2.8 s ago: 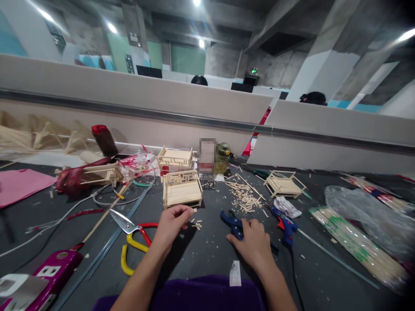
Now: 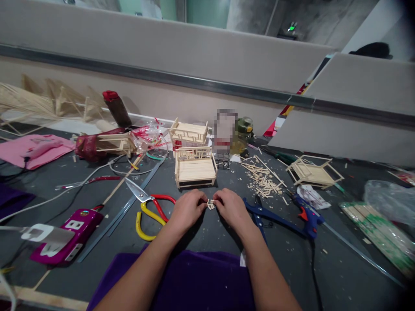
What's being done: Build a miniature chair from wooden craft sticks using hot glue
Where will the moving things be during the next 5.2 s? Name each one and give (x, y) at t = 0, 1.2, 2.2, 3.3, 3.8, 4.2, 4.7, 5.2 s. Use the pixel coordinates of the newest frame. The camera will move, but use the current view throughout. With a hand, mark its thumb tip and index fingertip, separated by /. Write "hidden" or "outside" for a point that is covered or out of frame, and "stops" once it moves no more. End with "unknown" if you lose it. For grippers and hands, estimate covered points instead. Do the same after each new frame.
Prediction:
short wooden stick piece: (207, 203) (206, 203) (208, 201) (200, 198) (196, 197) stops
left hand: (205, 204)/(207, 203) (203, 205)/(207, 203) (204, 203)/(205, 206) (196, 197)/(197, 200) (192, 196)/(193, 200) stops
right hand: (216, 200)/(214, 202) (218, 201)/(214, 202) (214, 211)/(215, 209) (225, 196)/(221, 198) (212, 198)/(209, 198) (206, 202)/(206, 201) (220, 205)/(217, 205) (221, 202)/(219, 202)

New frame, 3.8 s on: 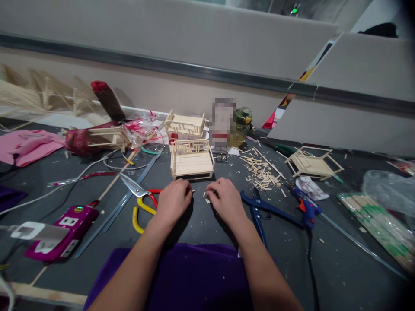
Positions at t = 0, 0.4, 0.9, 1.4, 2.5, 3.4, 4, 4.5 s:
short wooden stick piece: (193, 191) (191, 191) (191, 193) (192, 193) (192, 192) (197, 193) (199, 192) (204, 184)
left hand: (189, 190)/(190, 194) (186, 190)/(186, 194) (187, 192)/(187, 195) (187, 192)/(188, 195) (186, 193)/(188, 196) (192, 193)/(193, 197) (195, 191)/(195, 197) (205, 184)/(203, 188)
right hand: (209, 192)/(207, 192) (203, 195)/(203, 194) (218, 198)/(214, 198) (219, 195)/(216, 195) (233, 191)/(230, 193) (218, 196)/(217, 200) (209, 190)/(207, 193) (206, 185)/(203, 188)

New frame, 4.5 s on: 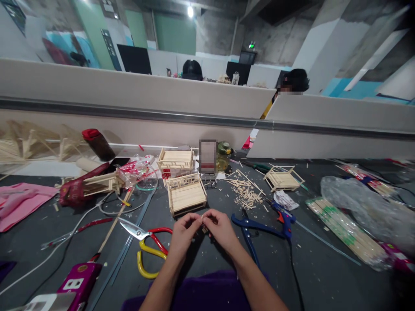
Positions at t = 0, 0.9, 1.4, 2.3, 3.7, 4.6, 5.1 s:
left hand: (203, 219)/(202, 221) (187, 217)/(188, 211) (170, 203)/(163, 200) unknown
right hand: (204, 219)/(202, 222) (213, 208)/(210, 210) (207, 197)/(203, 196) (198, 203)/(195, 203) (218, 201)/(214, 202) (220, 198)/(216, 199) (232, 192)/(230, 193)

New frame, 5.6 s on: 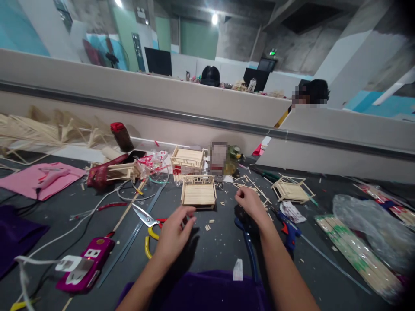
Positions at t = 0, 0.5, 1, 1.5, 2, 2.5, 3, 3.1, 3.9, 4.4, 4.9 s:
short wooden stick piece: hidden hidden hidden (211, 220) (211, 219) (209, 216) (204, 216) (203, 215) (206, 215) stops
left hand: (194, 218)/(196, 212) (205, 230)/(206, 227) (210, 226)/(211, 224) (212, 219)/(213, 222) (211, 220)/(213, 223) (208, 218)/(210, 221) (205, 217)/(203, 218) (204, 217)/(204, 216) (208, 219)/(207, 216) stops
right hand: (238, 198)/(236, 199) (220, 221)/(216, 224) (218, 223)/(213, 223) (212, 217)/(213, 217) (214, 217)/(212, 221) (226, 211)/(224, 216) (222, 215)/(217, 215) (219, 218)/(213, 219) (238, 215)/(238, 221) (263, 240)/(266, 248) (289, 233)/(293, 237)

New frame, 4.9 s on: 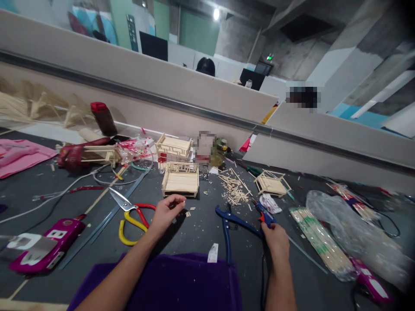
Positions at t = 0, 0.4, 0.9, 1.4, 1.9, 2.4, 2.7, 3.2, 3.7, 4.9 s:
blue hot glue gun: (266, 216) (287, 205) (239, 189) (215, 192) (212, 191) stops
short wooden stick piece: (185, 200) (187, 199) (185, 187) stops
left hand: (187, 204)/(186, 202) (190, 202)/(188, 200) (188, 187)/(187, 185) (184, 187)/(184, 184) stops
right hand: (264, 222)/(267, 227) (278, 213)/(280, 210) (232, 194)/(231, 191) (207, 201)/(209, 199) stops

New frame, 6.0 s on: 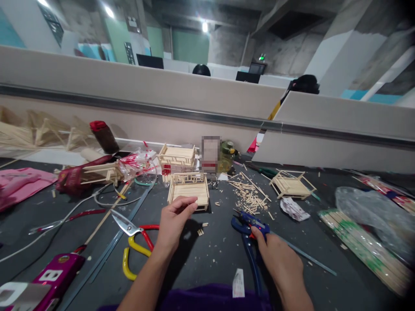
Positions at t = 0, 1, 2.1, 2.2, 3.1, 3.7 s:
short wooden stick piece: (196, 201) (203, 208) (209, 214) stops
short wooden stick piece: (205, 225) (211, 214) stops
left hand: (199, 205)/(198, 200) (204, 211)/(204, 207) (210, 216)/(211, 212) stops
right hand: (258, 229)/(263, 251) (214, 215)/(211, 215) (213, 214)/(216, 213) stops

